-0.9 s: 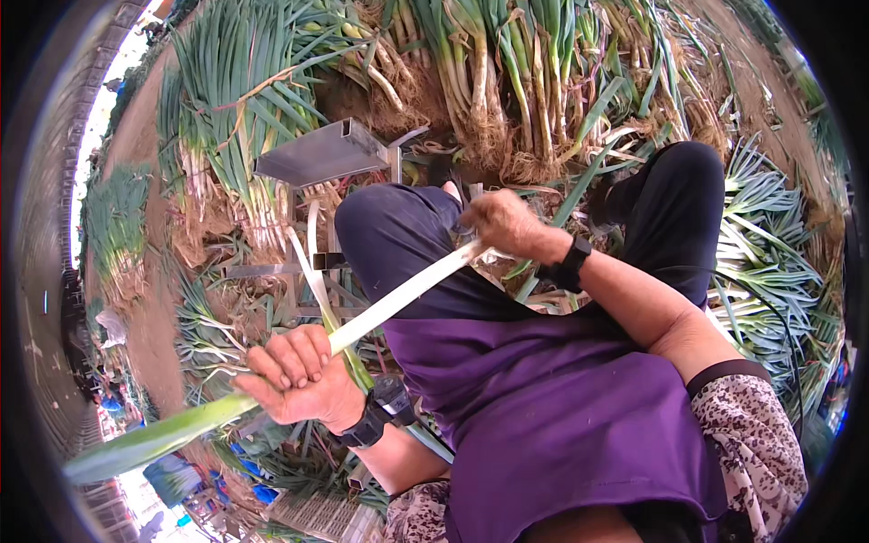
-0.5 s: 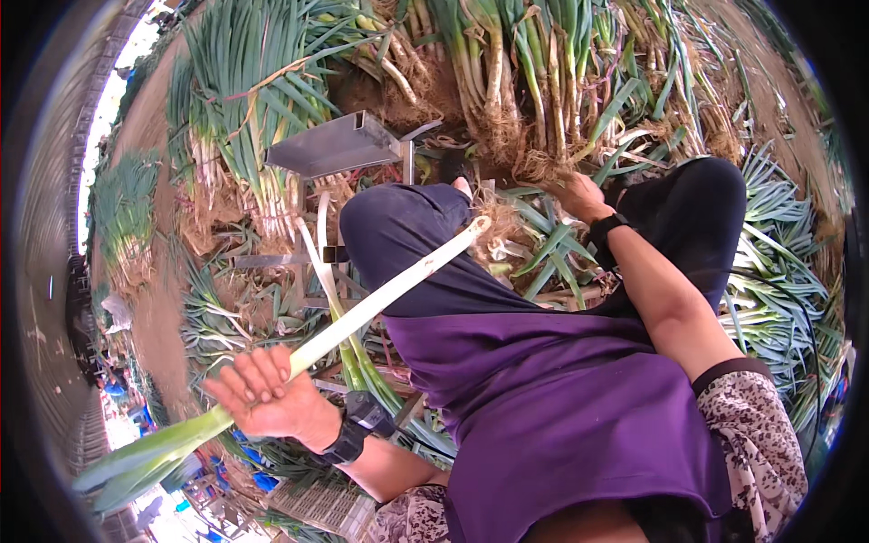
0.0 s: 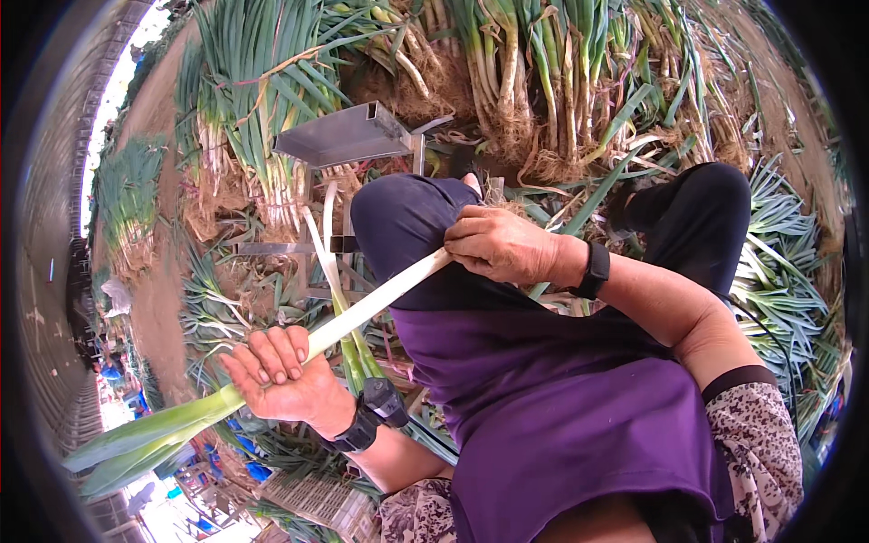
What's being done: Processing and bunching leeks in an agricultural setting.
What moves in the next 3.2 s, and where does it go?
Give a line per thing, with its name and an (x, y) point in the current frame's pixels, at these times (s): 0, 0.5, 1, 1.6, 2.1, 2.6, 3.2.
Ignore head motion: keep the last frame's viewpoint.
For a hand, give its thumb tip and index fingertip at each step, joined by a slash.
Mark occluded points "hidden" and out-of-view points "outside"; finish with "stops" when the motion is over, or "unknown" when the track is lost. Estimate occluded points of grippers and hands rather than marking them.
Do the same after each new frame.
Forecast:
peeled white-stemmed leek: (310, 345) (323, 349) (324, 333) (349, 320) (318, 307) (301, 272) (295, 286)
left hand: (219, 355)/(260, 382) (222, 379)/(269, 394) (223, 347)/(261, 377) (235, 321)/(269, 355) (241, 297)/(277, 334) (260, 272)/(265, 255) (236, 296)/(234, 286)
right hand: (463, 261)/(454, 251) (495, 217)/(498, 203) (482, 230)/(474, 244) (580, 204)/(579, 205) (492, 207)/(491, 207) (566, 176)/(576, 138) (594, 189)/(594, 193)

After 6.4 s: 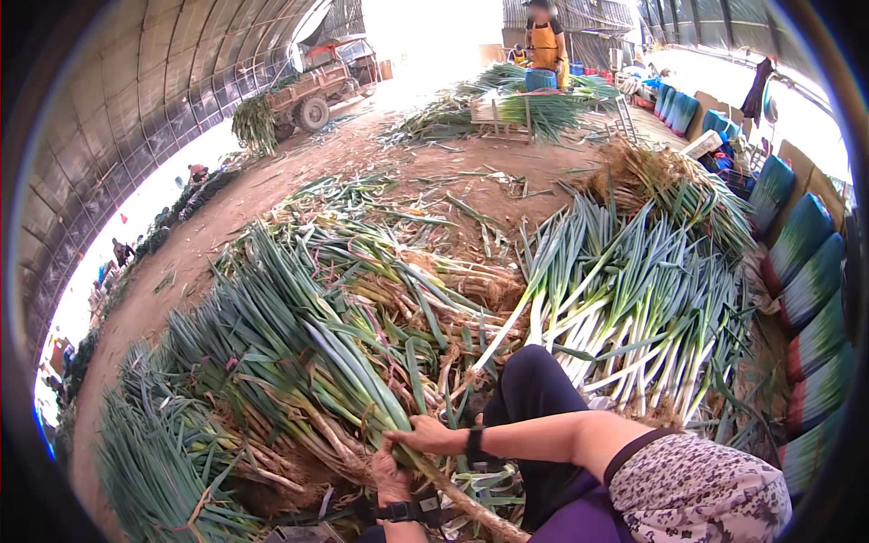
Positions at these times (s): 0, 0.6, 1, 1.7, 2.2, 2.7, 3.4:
leek with dirty brown skin and roots: (402, 437) (393, 434) (400, 420) (368, 421) (380, 397) (383, 393) (383, 404)
left hand: (408, 442)/(402, 433) (387, 438)/(397, 439) (407, 439)/(412, 434) (336, 397)/(303, 387) (348, 489)/(343, 485) (376, 393)/(384, 392) (399, 416)/(393, 413)
right hand: (386, 433)/(412, 436) (464, 505)/(474, 507) (387, 414)/(396, 413) (358, 407)/(356, 418) (365, 374)/(364, 382) (364, 362)/(366, 371) (365, 383)/(366, 385)

